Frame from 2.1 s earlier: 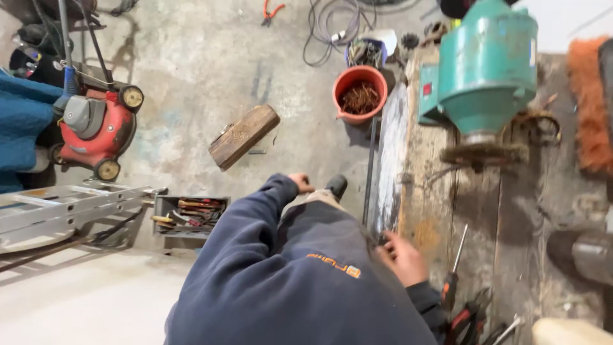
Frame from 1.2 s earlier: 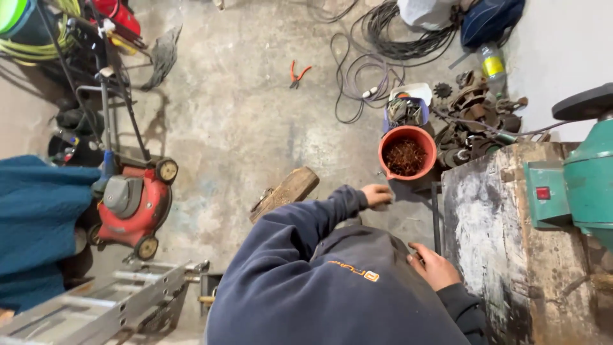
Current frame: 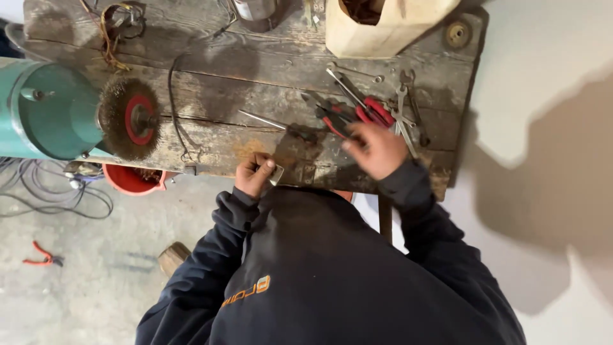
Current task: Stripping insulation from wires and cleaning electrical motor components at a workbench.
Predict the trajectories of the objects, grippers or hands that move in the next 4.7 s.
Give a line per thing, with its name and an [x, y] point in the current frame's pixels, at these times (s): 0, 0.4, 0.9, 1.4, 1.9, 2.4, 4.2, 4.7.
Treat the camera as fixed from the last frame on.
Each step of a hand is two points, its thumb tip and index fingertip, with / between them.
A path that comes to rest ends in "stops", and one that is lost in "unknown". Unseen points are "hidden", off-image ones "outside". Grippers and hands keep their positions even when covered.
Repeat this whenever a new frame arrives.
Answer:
small white electrical component: [275, 174] [262, 154] [250, 133] [238, 129] [264, 105] [274, 90] hidden hidden
cut-open cream plastic jug: [383, 24] [375, 37] [380, 85] [385, 82] [378, 67] [372, 57] hidden [335, 13]
left hand: [270, 163]/[270, 167] [271, 162]/[266, 142] [253, 141]/[255, 123] [213, 111]/[243, 109] [263, 123]/[254, 92] [276, 110]/[267, 78] [207, 118]/[218, 114] [210, 143]/[216, 139]
right hand: [345, 143]/[352, 127] [372, 18]/outside [362, 48]/[401, 25] [445, 104]/[417, 48] [432, 82]/[414, 37] [416, 84]/[407, 39] unknown

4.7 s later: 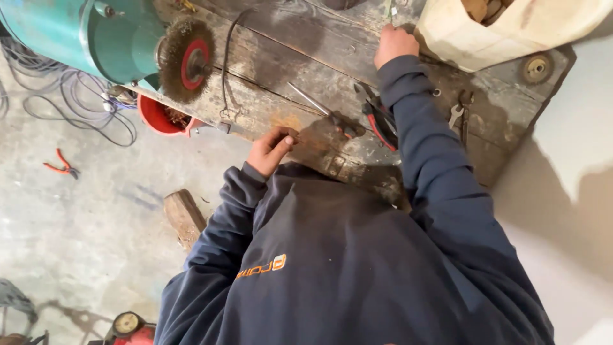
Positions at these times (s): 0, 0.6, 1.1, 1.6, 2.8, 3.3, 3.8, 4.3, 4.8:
yellow-sleeved wiring with white connector: outside outside outside outside outside outside outside outside [251, 12]
left hand: [291, 139]/[295, 134] [276, 153]/[280, 146] [283, 157]/[288, 150] [228, 111]/[227, 91] [181, 157]/[185, 147] [185, 158]/[184, 153] [186, 160]/[187, 153] [187, 162]/[188, 155] [189, 161]/[192, 152]
right hand: [384, 42]/[389, 29] [402, 57]/[403, 54] [356, 86]/[360, 83] [299, 68]/[302, 56] unknown

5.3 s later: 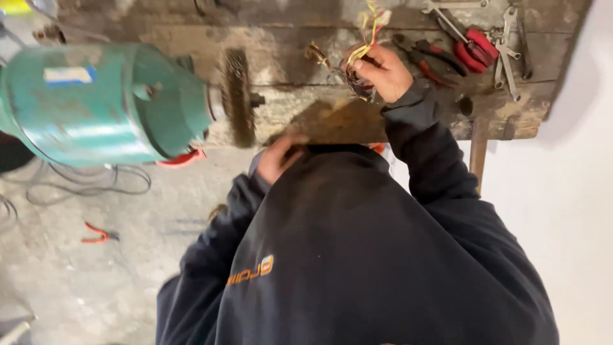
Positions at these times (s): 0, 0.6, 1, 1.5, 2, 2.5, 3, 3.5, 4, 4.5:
yellow-sleeved wiring with white connector: [360, 59] [305, 105] [306, 117] [303, 140] [323, 164] [364, 156] [288, 180] [303, 126] [304, 130] [308, 142]
yellow and red wire piece: hidden hidden hidden hidden hidden [424, 137] [414, 120] [404, 104] [362, 89] [362, 89]
left hand: [298, 153]/[301, 138] [312, 105]/[305, 93] [307, 112]/[305, 106] [289, 113]/[292, 120] [297, 160]/[303, 168] [317, 174]/[312, 190] [253, 191]/[272, 191] [267, 158]/[278, 163] [255, 158]/[272, 167] [265, 132]/[287, 140]
right hand: [357, 63]/[350, 55] [313, 116]/[315, 112] [320, 104]/[321, 96] [356, 108]/[345, 117] [378, 131]/[375, 151] [449, 103]/[436, 127] [509, 68]/[492, 92] [462, 66]/[446, 87] [369, 104]/[356, 85] [326, 147]/[347, 140]

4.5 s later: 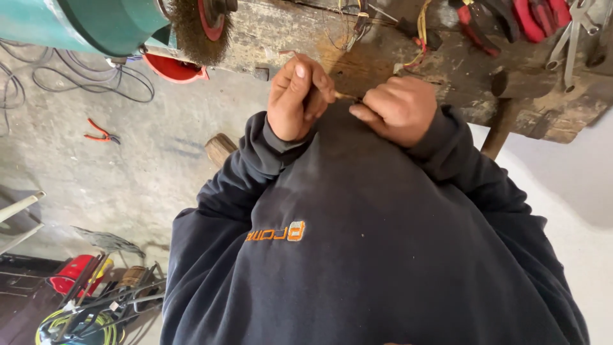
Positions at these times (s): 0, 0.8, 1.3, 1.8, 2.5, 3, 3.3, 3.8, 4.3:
yellow-sleeved wiring with white connector: [345, 96] [352, 81] [348, 77] [351, 69] [365, 68] [355, 94] [363, 87] [318, 57] [327, 66]
left hand: [299, 67]/[319, 84] [313, 65]/[328, 62] [335, 76]/[342, 55] [341, 65]/[365, 64] [367, 77]/[369, 86] [353, 64]/[360, 90] [360, 79]/[367, 93] [344, 83]/[336, 69] [346, 89]/[344, 72]
right hand: [356, 106]/[381, 106] [389, 108]/[389, 104] [387, 107]/[377, 106] [398, 106]/[385, 91] [370, 100]/[373, 105] [366, 132]/[381, 124] [394, 93]/[392, 94] [466, 31]/[475, 34] unknown

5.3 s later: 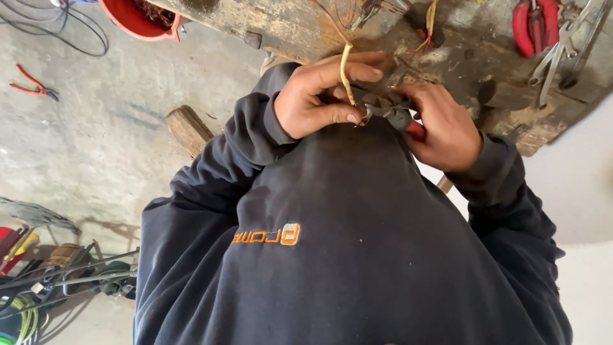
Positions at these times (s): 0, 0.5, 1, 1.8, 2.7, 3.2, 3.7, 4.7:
yellow-sleeved wiring with white connector: [346, 77] [362, 82] [338, 94] [378, 52] [300, 96] [334, 91] [348, 81] [295, 58]
red and black cutting pliers: [397, 115] [396, 120] [397, 108] [414, 89] hidden hidden hidden [316, 27]
left hand: [359, 115]/[374, 78] [366, 117]/[379, 87] [374, 95]/[387, 68] [407, 66]/[429, 32] [260, 111]/[253, 60] [157, 71]/[159, 69] [199, 50]/[203, 50] [268, 48]/[267, 42]
right hand: [408, 130]/[400, 89] [404, 141]/[394, 104] [393, 116]/[398, 87] [393, 98]/[411, 66] [354, 107]/[349, 97] [354, 109]/[367, 102] [362, 104]/[376, 103] [308, 81]/[325, 76]

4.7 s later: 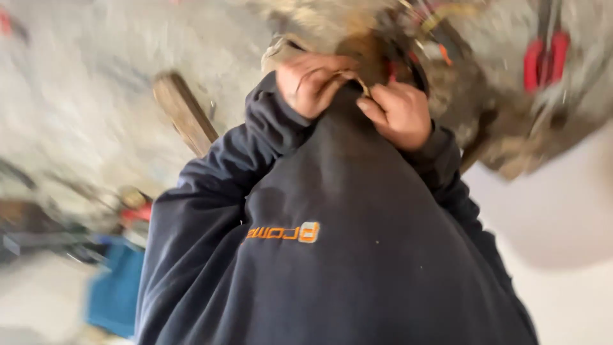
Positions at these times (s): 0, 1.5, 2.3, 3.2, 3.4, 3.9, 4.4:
yellow-sleeved wiring with white connector: [360, 82] [414, 179] [390, 150] [405, 158] [389, 148] [367, 150] [366, 137]
orange bucket of copper scrap: hidden [289, 67] [271, 74] [253, 89] [262, 84] [266, 86] [263, 93]
left hand: [343, 67]/[346, 62] [266, 91]/[260, 88] [261, 104]/[258, 103] [256, 116]/[255, 118] [264, 112]/[263, 116] [266, 105]/[265, 108] [248, 114]/[245, 115]
right hand: [359, 105]/[376, 106] [437, 152]/[433, 128] [406, 131]/[394, 110] [429, 145]/[419, 131] [407, 137]/[401, 125] [386, 142]/[374, 129] [389, 133]/[376, 117]

